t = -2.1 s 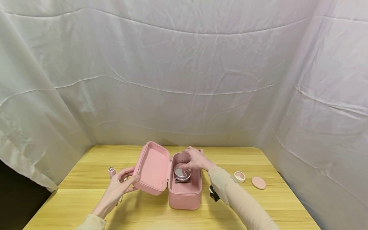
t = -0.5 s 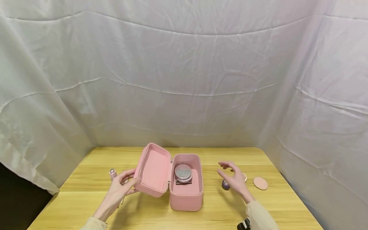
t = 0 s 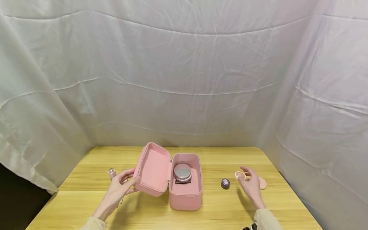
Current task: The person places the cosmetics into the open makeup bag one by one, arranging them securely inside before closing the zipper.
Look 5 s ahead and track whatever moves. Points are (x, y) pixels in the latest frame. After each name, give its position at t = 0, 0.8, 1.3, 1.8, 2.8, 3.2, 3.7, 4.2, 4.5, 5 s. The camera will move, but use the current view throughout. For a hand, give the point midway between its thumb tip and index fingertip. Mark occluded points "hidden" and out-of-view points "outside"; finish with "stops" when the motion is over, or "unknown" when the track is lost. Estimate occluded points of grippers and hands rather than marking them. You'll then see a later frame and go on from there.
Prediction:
small white jar with peach top: (240, 176) (240, 177) (239, 176) (240, 175) (231, 166) (224, 163) (216, 158) (209, 155) (206, 154) (200, 153)
right hand: (242, 173) (243, 175) (240, 175) (241, 173) (232, 166) (224, 163) (216, 158) (209, 156) (206, 154) (200, 152)

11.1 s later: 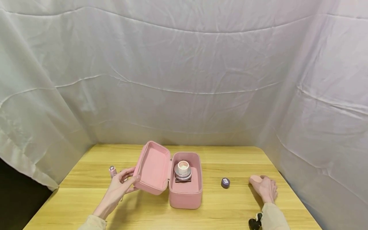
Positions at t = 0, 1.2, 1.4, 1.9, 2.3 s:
round pink makeup puff: (256, 180) (241, 162) (236, 159) (219, 153) (204, 156)
right hand: (257, 178) (242, 161) (237, 159) (219, 153) (205, 155)

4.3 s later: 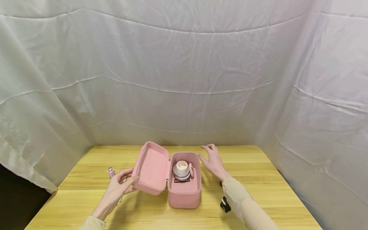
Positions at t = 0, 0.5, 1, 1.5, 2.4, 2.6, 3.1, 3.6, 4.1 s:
small purple bottle: (221, 183) (221, 183) (224, 182) (224, 181) (223, 176) (221, 173) (216, 168) (210, 165) (201, 164)
right hand: (201, 150) (216, 157) (224, 178) (224, 183) (222, 178) (221, 174) (216, 169) (210, 166) (201, 165)

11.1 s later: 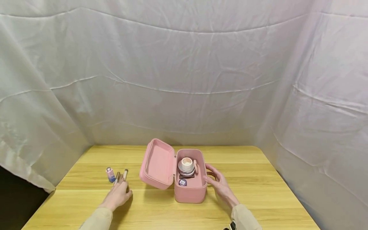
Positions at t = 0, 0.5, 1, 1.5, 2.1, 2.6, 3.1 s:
white-handled makeup brush: (124, 180) (126, 182) (128, 188) (128, 192) (127, 178) (126, 166) (126, 154)
left hand: (132, 191) (130, 192) (128, 191) (129, 192) (128, 177) (126, 164) (128, 150)

